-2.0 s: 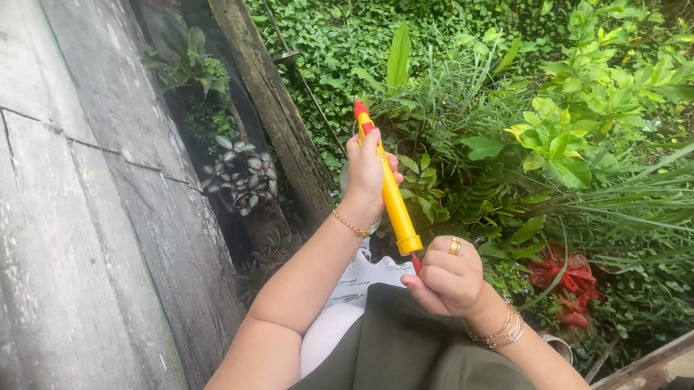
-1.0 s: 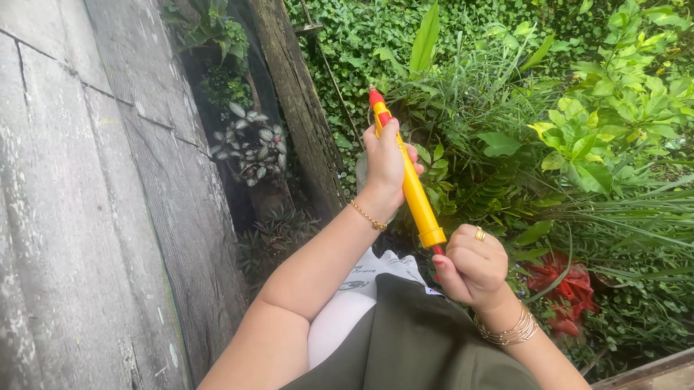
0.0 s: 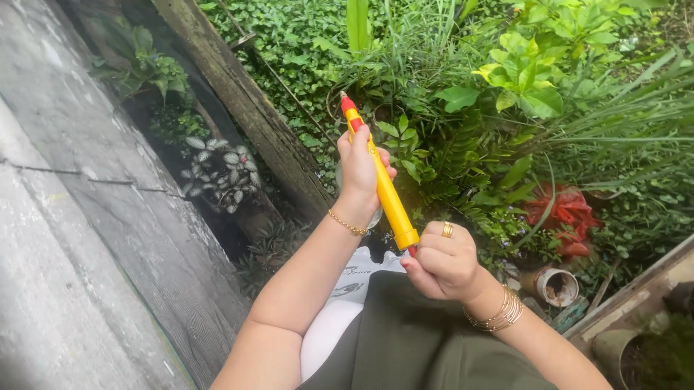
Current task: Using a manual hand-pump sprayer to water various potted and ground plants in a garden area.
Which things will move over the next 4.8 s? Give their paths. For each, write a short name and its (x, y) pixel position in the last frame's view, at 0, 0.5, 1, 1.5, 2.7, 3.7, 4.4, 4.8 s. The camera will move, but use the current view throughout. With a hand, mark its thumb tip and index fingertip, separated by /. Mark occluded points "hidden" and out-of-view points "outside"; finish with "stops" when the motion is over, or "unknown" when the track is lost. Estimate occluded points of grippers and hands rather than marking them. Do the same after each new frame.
yellow and red hand-pump sprayer with clear bottle: (381, 178) (424, 166) (454, 153) (467, 148) (480, 143) (492, 162) (481, 149) (478, 141)
left hand: (359, 123)/(359, 127) (420, 111)/(418, 117) (459, 109)/(454, 117) (479, 108)/(473, 117) (494, 107)/(487, 118) (497, 121)/(490, 131) (488, 113)/(483, 120) (487, 108)/(484, 113)
right hand: (407, 262)/(421, 273) (421, 255)/(432, 270) (438, 230)/(444, 253) (445, 206)/(446, 231) (446, 204)/(450, 230) (474, 233)/(477, 259) (460, 226)/(481, 253) (453, 223)/(475, 250)

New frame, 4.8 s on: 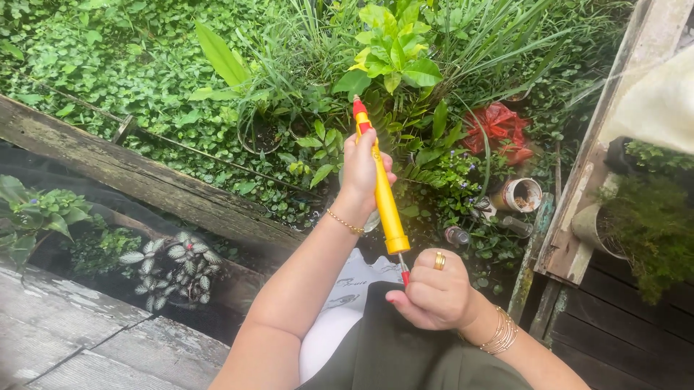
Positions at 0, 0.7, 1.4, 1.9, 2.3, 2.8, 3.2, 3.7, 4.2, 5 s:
yellow and red hand-pump sprayer with clear bottle: (381, 179) (391, 188) (393, 186) (393, 187) (392, 188) (390, 191) (390, 191) (395, 192) (392, 187) (405, 195)
left hand: (375, 133)/(376, 135) (382, 143)/(379, 143) (386, 147)/(381, 145) (385, 148)/(380, 146) (384, 151)/(380, 148) (383, 151)/(379, 148) (385, 151)/(380, 148) (390, 151)/(385, 148) (387, 147)/(382, 143) (400, 158)/(396, 158)
right hand: (394, 289)/(427, 297) (399, 235)/(405, 218) (399, 232)/(405, 213) (398, 233)/(404, 215) (396, 234)/(402, 216) (393, 238)/(399, 219) (392, 238)/(399, 220) (396, 238)/(403, 220) (393, 235)/(401, 217) (406, 234)/(407, 220)

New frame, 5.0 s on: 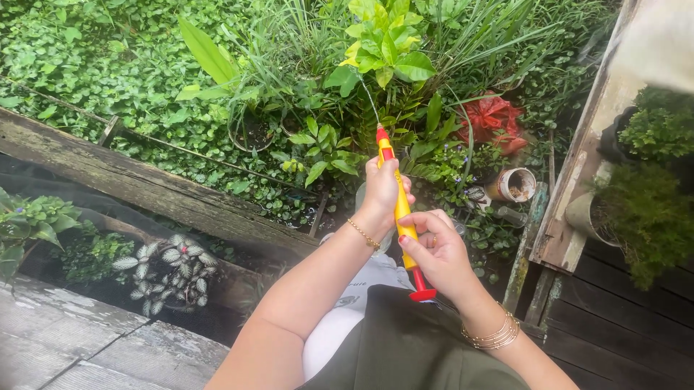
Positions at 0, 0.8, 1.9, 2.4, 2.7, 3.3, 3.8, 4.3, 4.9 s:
yellow and red hand-pump sprayer with clear bottle: (400, 198) (407, 207) (400, 208) (399, 207) (386, 191) (381, 174) (441, 193) (531, 228) (646, 287)
left hand: (395, 161)/(390, 159) (399, 170)/(394, 170) (392, 173)/(388, 172) (391, 171)/(387, 170) (375, 146)/(373, 147) (358, 117)/(355, 118) (430, 136)/(424, 135) (522, 172)/(511, 170) (611, 225)/(600, 227)
right hand: (403, 240)/(403, 225) (409, 242)/(407, 231) (402, 242)/(400, 233) (401, 243)/(399, 233) (413, 265)/(418, 273) (434, 294)/(438, 297) (434, 323)/(448, 329) (538, 343)/(530, 354) outside

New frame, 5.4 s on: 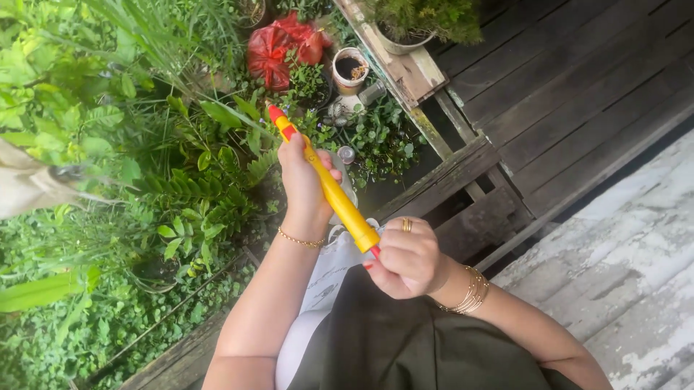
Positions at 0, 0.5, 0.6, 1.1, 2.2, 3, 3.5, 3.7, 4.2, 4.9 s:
yellow and red hand-pump sprayer with clear bottle: (326, 181) (332, 167) (341, 161) (425, 84) (427, 80) (518, 6) outside outside (546, 3) outside
left hand: (293, 134)/(301, 134) (308, 119)/(315, 120) (317, 116)/(322, 116) (384, 54)/(381, 59) (381, 51)/(378, 56) (447, 2)/(439, 11) outside outside outside/(462, 4) outside
right hand: (366, 265)/(386, 272) (373, 276)/(392, 287) (387, 254)/(401, 268) (497, 155)/(514, 165) (510, 141)/(528, 153) (679, 31)/(677, 46) (690, 9)/(687, 26) (687, 21)/(688, 37) (678, 16)/(678, 32) outside

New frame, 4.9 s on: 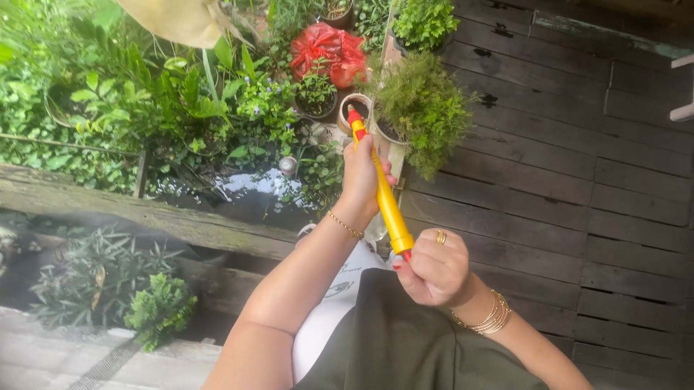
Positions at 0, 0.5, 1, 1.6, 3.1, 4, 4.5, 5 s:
yellow and red hand-pump sprayer with clear bottle: (381, 182) (400, 189) (406, 190) (392, 186) (393, 200) (397, 201) (404, 200) (404, 201)
left hand: (365, 135)/(367, 140) (379, 149)/(377, 151) (387, 148)/(387, 152) (376, 144)/(377, 150) (380, 166)/(378, 167) (387, 167)/(384, 167) (394, 168)/(392, 169) (394, 171)/(392, 173)
right hand: (400, 265)/(413, 277) (439, 284)/(454, 295) (432, 264)/(443, 277) (417, 259)/(432, 275) (397, 233)/(400, 209) (403, 234)/(407, 211) (409, 236)/(413, 213) (407, 236)/(412, 213)

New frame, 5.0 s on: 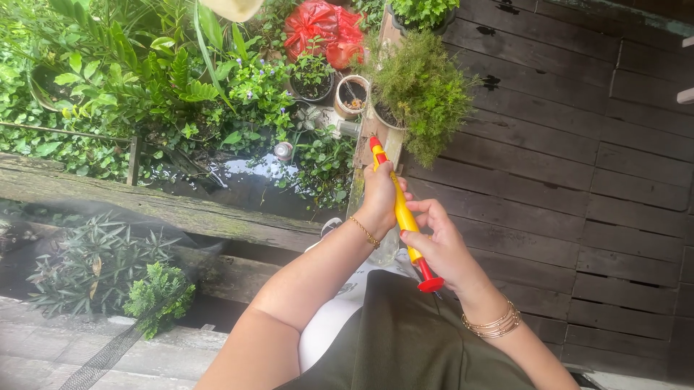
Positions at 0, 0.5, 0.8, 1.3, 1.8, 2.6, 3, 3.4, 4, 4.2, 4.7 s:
yellow and red hand-pump sprayer with clear bottle: (398, 196) (391, 196) (384, 194) (387, 188) (396, 194) (386, 193) (385, 191) (383, 188) (381, 187) stops
left hand: (388, 164)/(387, 165) (379, 165)/(377, 167) (371, 164)/(369, 165) (377, 156)/(374, 155) (387, 162)/(385, 163) (377, 163)/(374, 164) (375, 161)/(373, 161) (373, 157)/(370, 157) (371, 154)/(367, 152) stops
right hand: (400, 235)/(406, 210) (394, 232)/(398, 208) (387, 230)/(390, 206) (390, 229)/(394, 203) (396, 233)/(402, 208) (387, 232)/(392, 208) (388, 230)/(392, 205) (385, 229)/(389, 203) (384, 225)/(388, 200) stops

